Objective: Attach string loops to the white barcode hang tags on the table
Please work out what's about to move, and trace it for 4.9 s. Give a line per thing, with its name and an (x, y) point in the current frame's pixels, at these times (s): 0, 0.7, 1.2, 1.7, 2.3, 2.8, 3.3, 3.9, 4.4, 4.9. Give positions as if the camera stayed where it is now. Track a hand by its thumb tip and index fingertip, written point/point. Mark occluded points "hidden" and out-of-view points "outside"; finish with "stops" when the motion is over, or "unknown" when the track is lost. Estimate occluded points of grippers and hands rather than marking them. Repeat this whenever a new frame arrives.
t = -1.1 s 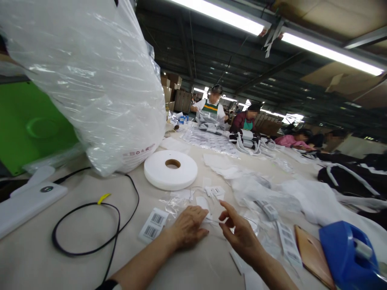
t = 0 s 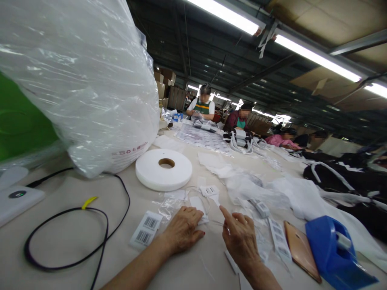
white hang tag with string: (198, 209) (198, 210) (208, 225) (195, 231) (203, 269) (205, 273) (206, 279) stops
barcode sticker: (216, 201) (234, 198) (258, 167) (249, 182) hidden hidden (225, 256) (215, 284) (211, 283) (212, 281)
left hand: (202, 234)/(204, 220) (202, 232)/(205, 215) (209, 232)/(206, 238) (187, 240)/(192, 243) outside/(211, 284) outside outside outside outside outside
right hand: (230, 224)/(222, 207) (239, 228)/(237, 200) (254, 201)/(258, 173) (245, 205)/(248, 186) (220, 212)/(216, 194) (221, 213)/(217, 194) (234, 263)/(229, 264) (222, 277)/outside (214, 274)/outside (216, 271)/outside

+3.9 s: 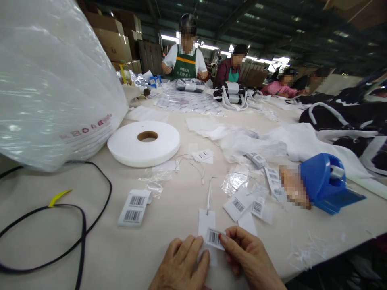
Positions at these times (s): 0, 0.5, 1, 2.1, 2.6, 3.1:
barcode sticker: (215, 238) (210, 238) (211, 235) (208, 241) stops
left hand: (212, 281)/(207, 254) (210, 283)/(207, 262) stops
right hand: (220, 232)/(224, 244) (212, 230)/(219, 244) (214, 227)/(219, 240) (209, 234)/(215, 245) (210, 235)/(214, 246) (212, 237)/(215, 245)

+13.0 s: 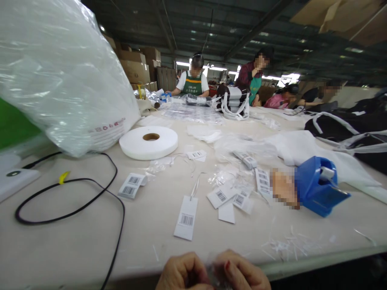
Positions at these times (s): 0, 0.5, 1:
white hang tag with string: (186, 217) (199, 220) (204, 220)
barcode sticker: (187, 219) (199, 223) (204, 222)

